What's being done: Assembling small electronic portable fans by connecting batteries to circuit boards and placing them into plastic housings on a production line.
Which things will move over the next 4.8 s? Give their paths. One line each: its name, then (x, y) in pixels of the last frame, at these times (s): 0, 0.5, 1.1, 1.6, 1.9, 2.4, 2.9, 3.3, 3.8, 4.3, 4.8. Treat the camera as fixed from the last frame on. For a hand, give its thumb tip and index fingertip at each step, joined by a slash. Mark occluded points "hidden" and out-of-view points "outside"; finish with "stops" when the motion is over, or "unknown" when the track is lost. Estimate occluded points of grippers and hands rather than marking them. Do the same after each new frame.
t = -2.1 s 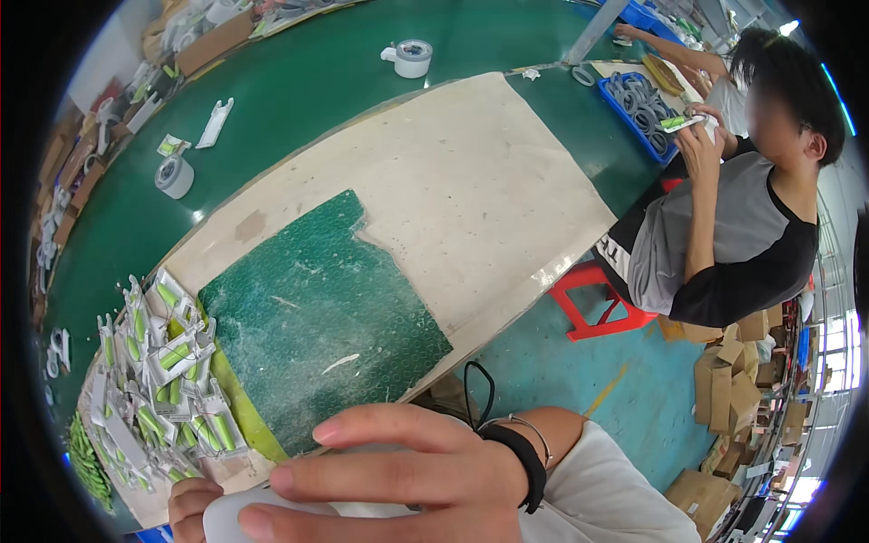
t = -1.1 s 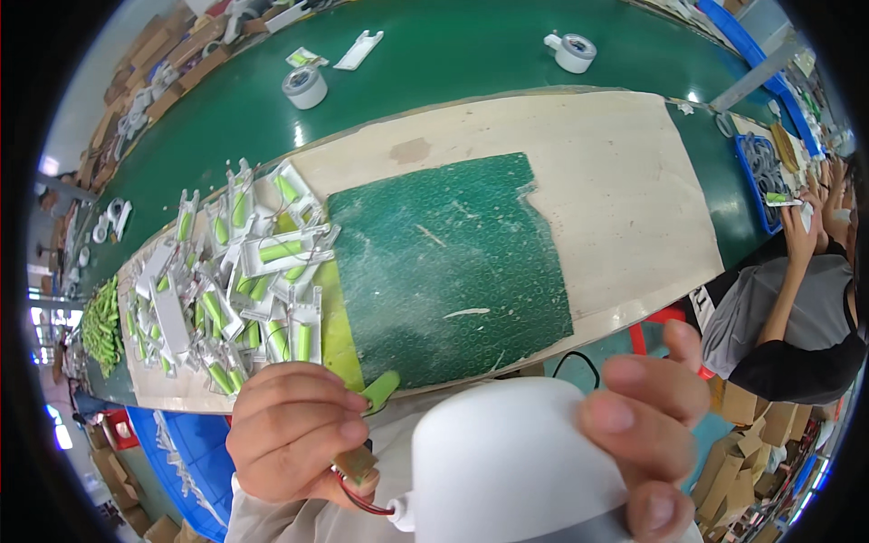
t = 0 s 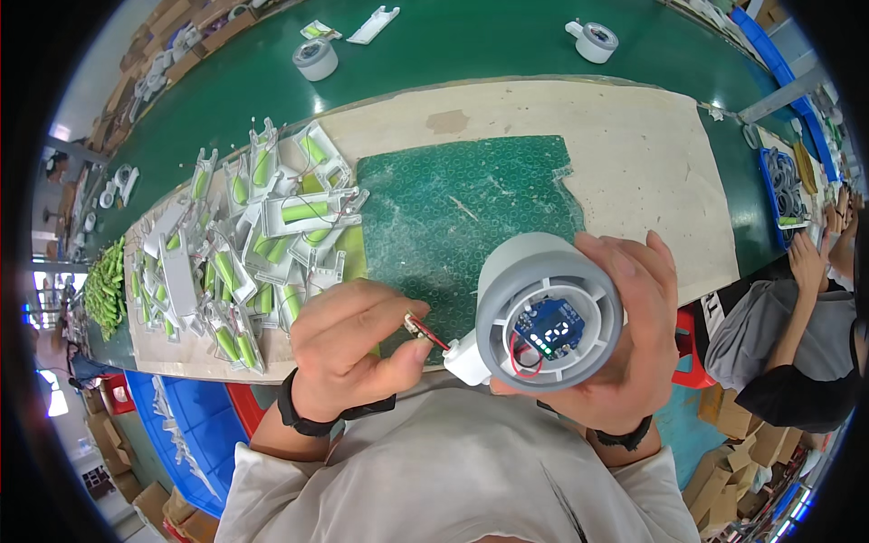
white fan head with wired circuit board and green battery: (546, 315) (531, 299) (534, 278) (525, 245) (519, 242) (491, 283) (483, 290) (495, 276) (589, 458) (654, 334) (641, 305)
left hand: (427, 337)/(416, 307) (429, 335)/(418, 310) (441, 324)/(434, 301) (423, 259)/(451, 293) (419, 251)/(448, 278) (440, 292)/(458, 290) (444, 243)/(453, 260) (443, 265)/(454, 268) (412, 457)/(436, 428) (460, 388)/(501, 388) (505, 357)/(552, 383)
right hand: (490, 371)/(612, 241) (490, 360)/(570, 245) (519, 328)/(592, 217) (530, 268)/(575, 202) (533, 256)/(561, 205) (535, 251)/(493, 257) (520, 250)/(467, 266) (526, 267)/(505, 253) (567, 496)/(652, 468) (571, 388)/(734, 282) (604, 353)/(705, 247)

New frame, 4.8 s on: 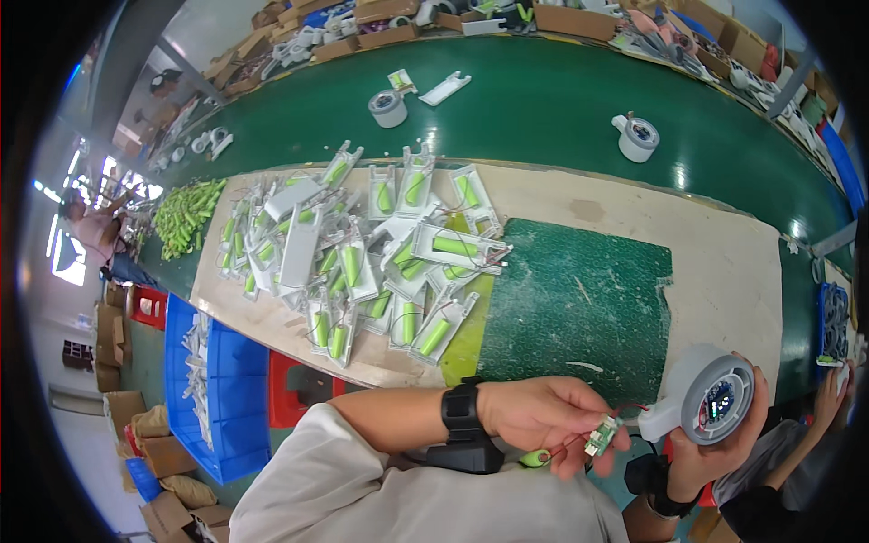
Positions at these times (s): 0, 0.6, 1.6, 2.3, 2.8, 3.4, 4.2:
white fan head with wired circuit board and green battery: (706, 396) (661, 371) (714, 354) (759, 349) stops
white handle housing with green battery: (458, 247) (458, 247) (458, 247) (458, 247) (458, 247) (526, 265) (594, 278)
white handle housing with green battery: hidden hidden hidden hidden (464, 272) (516, 290) (650, 282)
left hand: (599, 416)/(620, 447) (562, 375)/(581, 394) (613, 358)/(623, 370) (561, 350)/(570, 342) (510, 390)/(529, 350) (475, 392)/(502, 349) (507, 143)/(510, 115)
right hand: (668, 429)/(755, 366) (635, 396)/(709, 342) (695, 373)/(745, 345) (751, 356)/(766, 346) (531, 355)/(537, 336) (562, 300)/(556, 280) (611, 299)/(605, 291)

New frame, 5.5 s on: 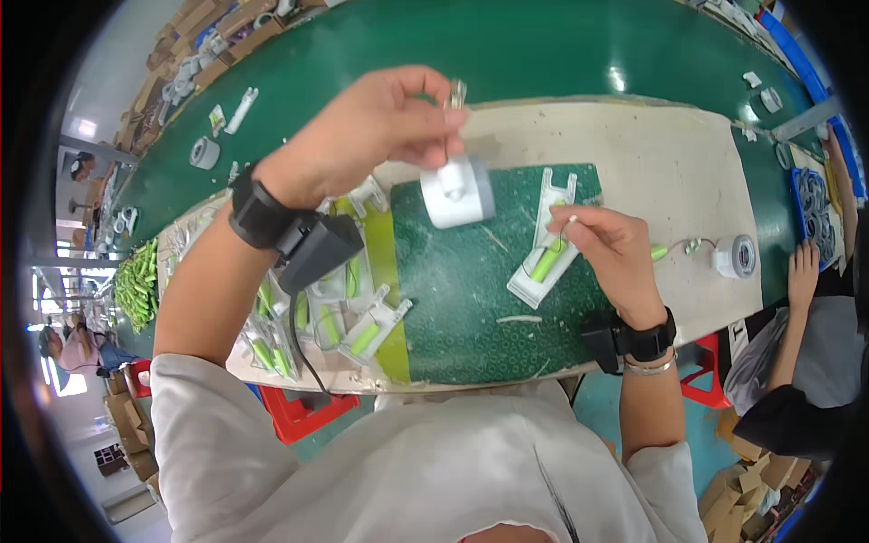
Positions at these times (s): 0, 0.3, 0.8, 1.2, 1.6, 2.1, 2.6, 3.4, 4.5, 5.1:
white fan head with wired circuit board: (456, 190) (467, 241) (469, 240) (477, 261) (487, 258) (482, 250) (488, 242) (483, 250) (481, 265) (461, 325)
white handle housing with green battery: (545, 265) (532, 276) (514, 287) (555, 270) (580, 317) (532, 370) (527, 311) (518, 309) (503, 336) (456, 259)
left hand: (456, 108)/(455, 110) (457, 233)/(461, 233) (496, 267)/(501, 265) (469, 258)/(476, 254) (504, 273)/(503, 266) (465, 265)/(466, 268) (496, 278)/(498, 268) (498, 298)/(501, 285) (481, 343)/(492, 323) (320, 362)/(366, 301)
right hand: (566, 230)/(556, 219) (560, 262)/(550, 250) (529, 271)/(529, 261) (600, 249)/(595, 245) (626, 263)/(610, 271) (529, 313)/(530, 311) (523, 288)/(524, 285) (524, 299)/(525, 294) (515, 335)/(517, 319) (503, 321)/(443, 311)

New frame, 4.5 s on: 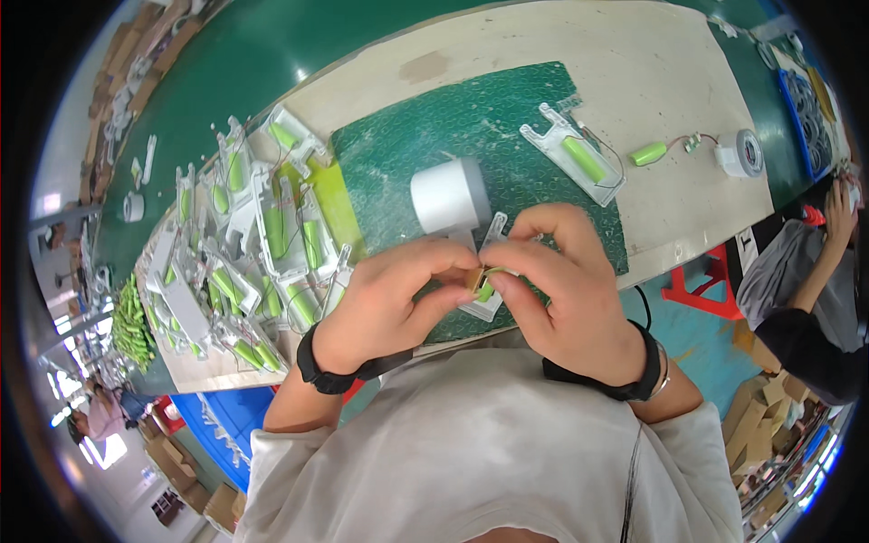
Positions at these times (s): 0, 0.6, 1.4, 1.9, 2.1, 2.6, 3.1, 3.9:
white fan head with wired circuit board: (449, 197) (422, 274) (446, 416) (417, 421) (409, 424) (427, 245) (453, 118) outside
white handle housing with green battery: (487, 278) (389, 193) (367, 315) (280, 374) (273, 371) (284, 234) (397, 65) outside
left hand: (467, 290)/(474, 263) (244, 368)/(292, 273) (193, 469)/(184, 386) (151, 436)/(235, 433) (159, 460)/(217, 393) (112, 156)/(168, 127) (322, 4)/(337, 3) outside
right hand: (505, 273)/(502, 253) (484, 258)/(413, 261) (484, 455)/(522, 469) (479, 473)/outside (505, 496)/outside (462, 308)/(512, 98) (451, 174)/(495, 74) (459, 202)/(460, 158)

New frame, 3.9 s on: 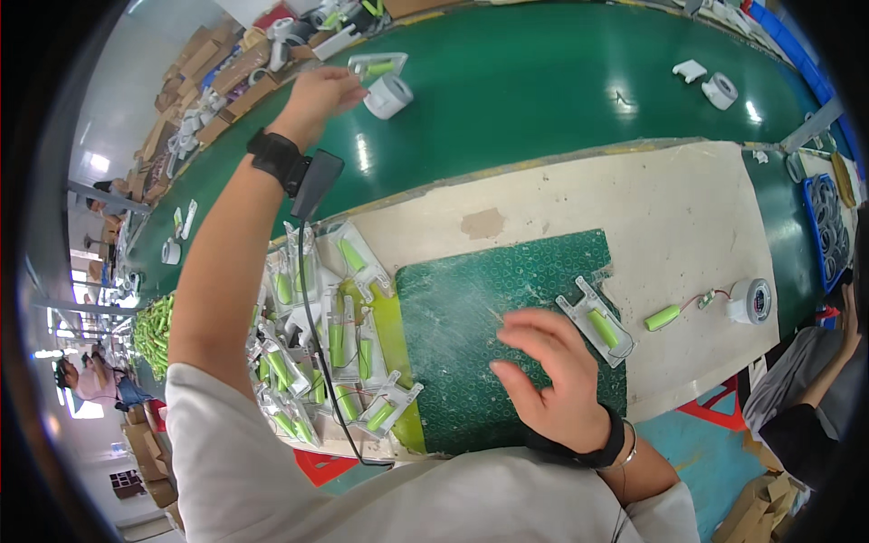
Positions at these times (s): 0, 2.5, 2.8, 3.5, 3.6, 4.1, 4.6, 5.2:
white fan head with wired circuit board: (387, 96) (285, 158) stops
white handle housing with green battery: (377, 65) (270, 181) stops
white handle housing with green battery: (599, 324) (599, 324) (599, 324) (593, 316) (593, 312) (584, 345) stops
white handle housing with green battery: (384, 410) (384, 410) (384, 410) (384, 410) (389, 401) (368, 345) (373, 370) (373, 370)
left hand: (357, 71)/(357, 70) (260, 528)/(263, 521) outside (408, 451)/(406, 438) (407, 432)/(406, 416) (364, 375)/(360, 352) (450, 447)/(456, 429) (450, 442)/(458, 429)

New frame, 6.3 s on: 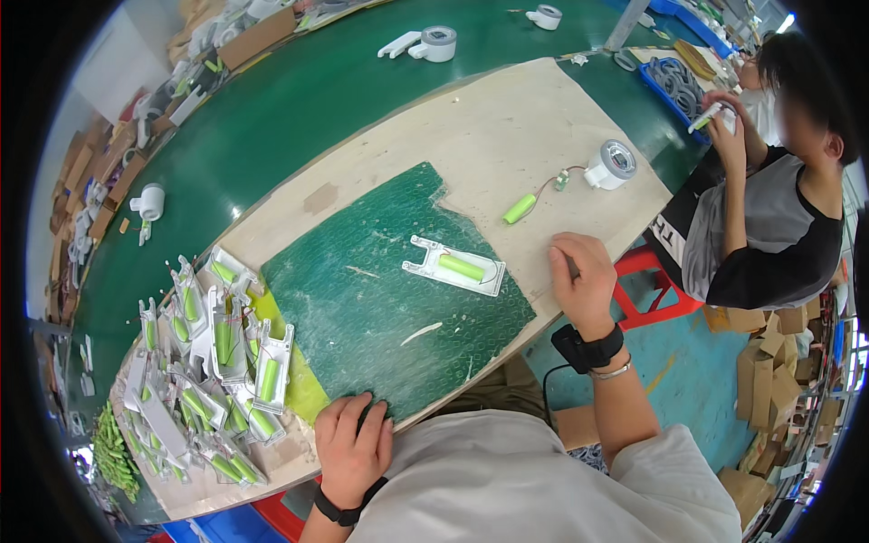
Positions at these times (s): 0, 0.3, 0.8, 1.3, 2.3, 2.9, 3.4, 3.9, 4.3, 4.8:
white handle housing with green battery: (458, 266) (458, 266) (458, 266) (458, 266) (458, 266) (458, 266) (458, 266) (458, 266) (458, 266) (437, 265)
right hand: (556, 251)/(559, 245) (557, 250)/(559, 244) (547, 234)/(543, 211) (536, 217)/(531, 203) (555, 244)/(554, 221) (546, 249)/(550, 228) (547, 271)/(553, 253) (528, 276)/(535, 241) (573, 254)/(582, 228) (456, 262)/(447, 250)

